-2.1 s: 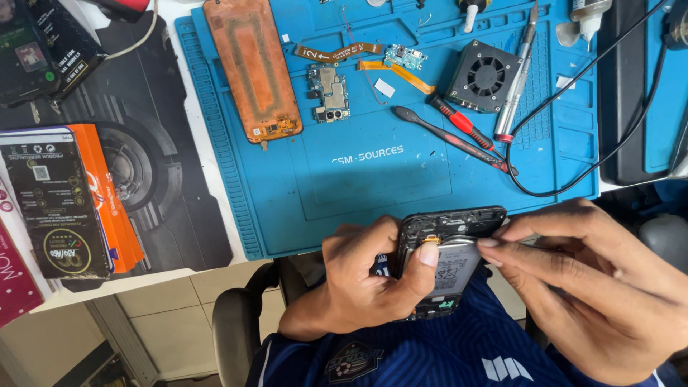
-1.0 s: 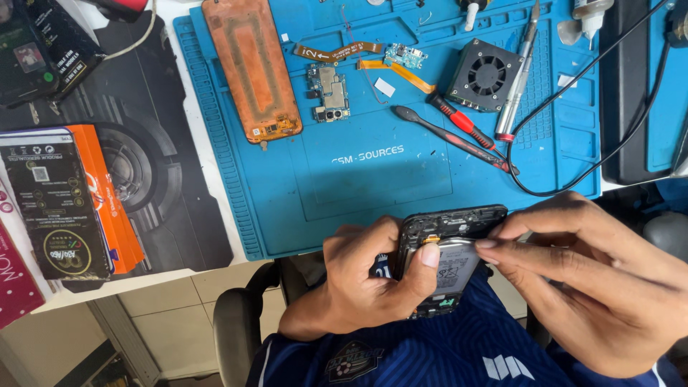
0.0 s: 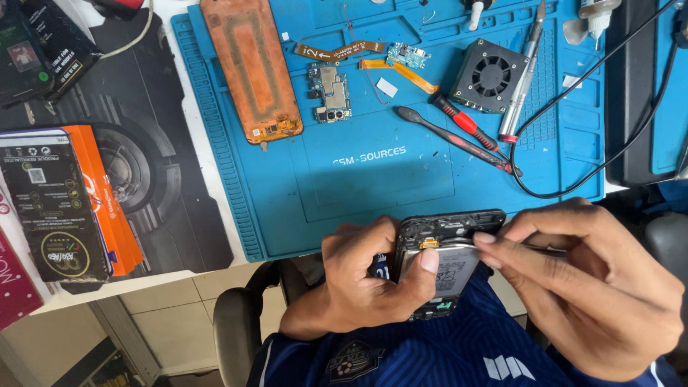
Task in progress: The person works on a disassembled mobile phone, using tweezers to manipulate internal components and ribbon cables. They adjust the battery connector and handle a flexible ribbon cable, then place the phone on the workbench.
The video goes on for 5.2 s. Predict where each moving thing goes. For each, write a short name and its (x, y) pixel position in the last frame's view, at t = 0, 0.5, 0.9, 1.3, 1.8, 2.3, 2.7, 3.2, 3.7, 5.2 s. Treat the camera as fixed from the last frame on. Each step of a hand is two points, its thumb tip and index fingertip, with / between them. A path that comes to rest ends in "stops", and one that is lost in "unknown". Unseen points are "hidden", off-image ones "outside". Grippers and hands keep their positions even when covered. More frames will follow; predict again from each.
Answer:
curved metal tweezers: (510, 248) (507, 248) (505, 246) (504, 244) (501, 244) (499, 243) (497, 242) (496, 243) (491, 239) (498, 249)
left hand: (436, 252)/(421, 241) (437, 251)/(419, 240) (435, 251)/(420, 239) (433, 247)/(417, 238) (432, 244)/(409, 247) (432, 239)/(410, 246) (431, 239)/(416, 239) (432, 239)/(417, 239) (427, 232)/(416, 237) (426, 241)/(410, 248)
right hand: (487, 251)/(496, 227) (479, 257)/(488, 230) (475, 250)/(486, 228) (473, 247)/(484, 228) (475, 245)/(482, 227) (471, 248)/(481, 226) (470, 245)/(480, 225) (472, 244)/(479, 226) (470, 244)/(480, 226) (477, 260)/(484, 236)

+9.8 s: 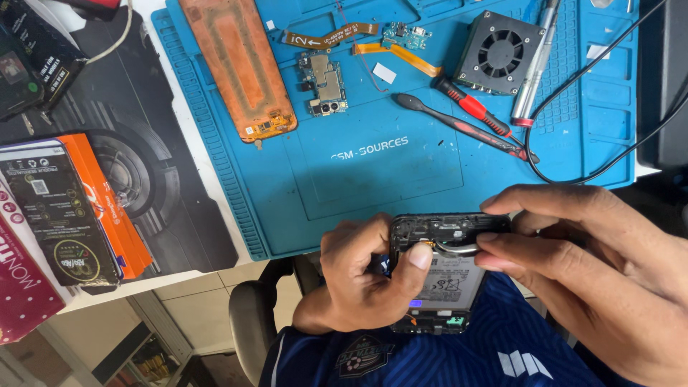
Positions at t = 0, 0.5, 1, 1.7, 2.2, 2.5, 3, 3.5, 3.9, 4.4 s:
left hand: (425, 244)/(409, 255) (430, 248)/(406, 253) (419, 237)/(417, 243) (423, 245)/(424, 244) (423, 244)/(421, 246) (422, 241)/(417, 244) (420, 239)/(424, 238) (423, 240)/(423, 240) (425, 240)/(421, 247) (423, 242)/(418, 247)
right hand: (492, 266)/(481, 236) (487, 262)/(484, 230) (504, 259)/(497, 225) (499, 320)/(479, 253) (494, 313)/(476, 249) (490, 320)/(474, 247) (493, 339)/(475, 242) (493, 352)/(479, 245) (494, 355)/(481, 251) (497, 329)/(480, 248)

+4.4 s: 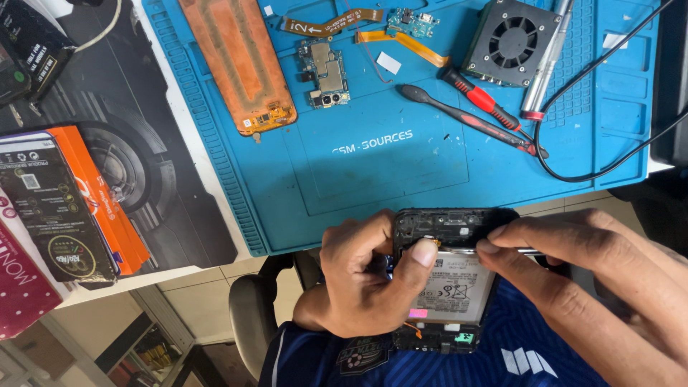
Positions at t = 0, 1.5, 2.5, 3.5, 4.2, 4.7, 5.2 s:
black phone frame with battery: (449, 281) (445, 284) (463, 276) (459, 282) (459, 283) (465, 282) (464, 280)
curved metal tweezers: (511, 250) (490, 216) (515, 219) (516, 225) (516, 231) (507, 224) (506, 222)
left hand: (428, 244)/(423, 249) (433, 241)/(412, 257) (452, 258)/(434, 261) (443, 272)/(421, 273) (440, 258)/(435, 256) (434, 255)/(425, 252) (443, 256)/(411, 269)
right hand: (505, 338)/(489, 252) (482, 250)/(477, 211) (472, 254)/(469, 208) (470, 259)/(467, 213) (464, 262)/(464, 211) (472, 259)/(467, 208) (469, 256)/(466, 205)

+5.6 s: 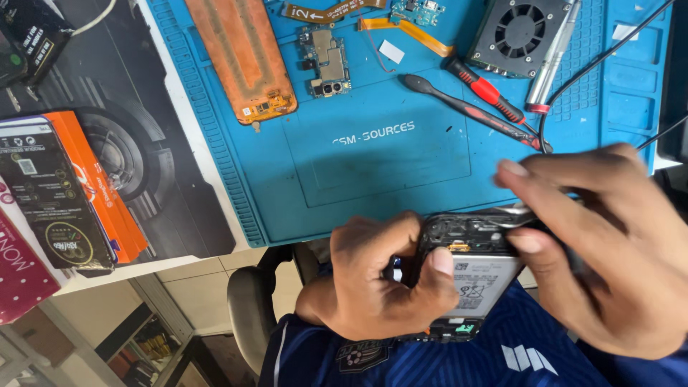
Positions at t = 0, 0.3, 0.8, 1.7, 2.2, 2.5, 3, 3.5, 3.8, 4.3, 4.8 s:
curved metal tweezers: (527, 213) (525, 286) (523, 277) (526, 272) (527, 278) (525, 271) (529, 268) (577, 279) (563, 271) (524, 249) (550, 249)
left hand: (453, 252)/(423, 263) (461, 260)/(429, 262) (461, 273)/(426, 275) (463, 273)/(432, 271) (459, 271)/(430, 268) (462, 269)/(433, 267) (457, 265)/(426, 272) (450, 261)/(435, 264) (446, 253)/(429, 263) (451, 254)/(432, 254) (451, 251)/(431, 251)
right hand: (520, 232)/(514, 176) (519, 273)/(525, 254) (515, 292)/(519, 260) (518, 295)/(513, 253) (516, 304)/(517, 264) (519, 299)/(511, 258) (526, 292)/(529, 251) (510, 284)/(511, 238) (523, 280)/(472, 254) (505, 249)/(482, 217) (508, 260)/(468, 236)

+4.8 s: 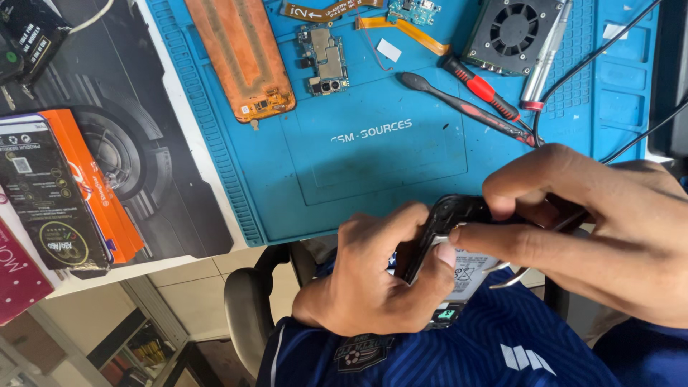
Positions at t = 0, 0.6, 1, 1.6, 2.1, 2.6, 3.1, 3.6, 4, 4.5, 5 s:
black phone frame with battery: (460, 260) (462, 268) (495, 354) (463, 285) (429, 118) (436, 109) (474, 134) (469, 142) (486, 181) (509, 227) (472, 157)
curved metal tweezers: (546, 242) (546, 239) (663, 300) (602, 261) (563, 235) (561, 290) (555, 282) (564, 315) (574, 326) (574, 322) (615, 317)
left hand: (449, 245)/(429, 246) (449, 260)/(431, 256) (445, 346)/(458, 329) (448, 315)/(440, 293) (449, 275)/(435, 167) (449, 246)/(417, 182) (463, 263)/(436, 194) (477, 286)/(434, 188) (482, 298)/(441, 211) (494, 299)/(483, 232) (486, 289)/(445, 200)
right hand: (505, 254)/(466, 230) (523, 207)/(519, 191) (595, 336)/(556, 273) (508, 288)/(508, 237) (502, 229)/(551, 186) (465, 245)/(533, 224) (475, 251)/(530, 234) (510, 267)/(540, 257) (509, 280)/(539, 267) (510, 283)/(548, 263) (535, 266)/(580, 251)

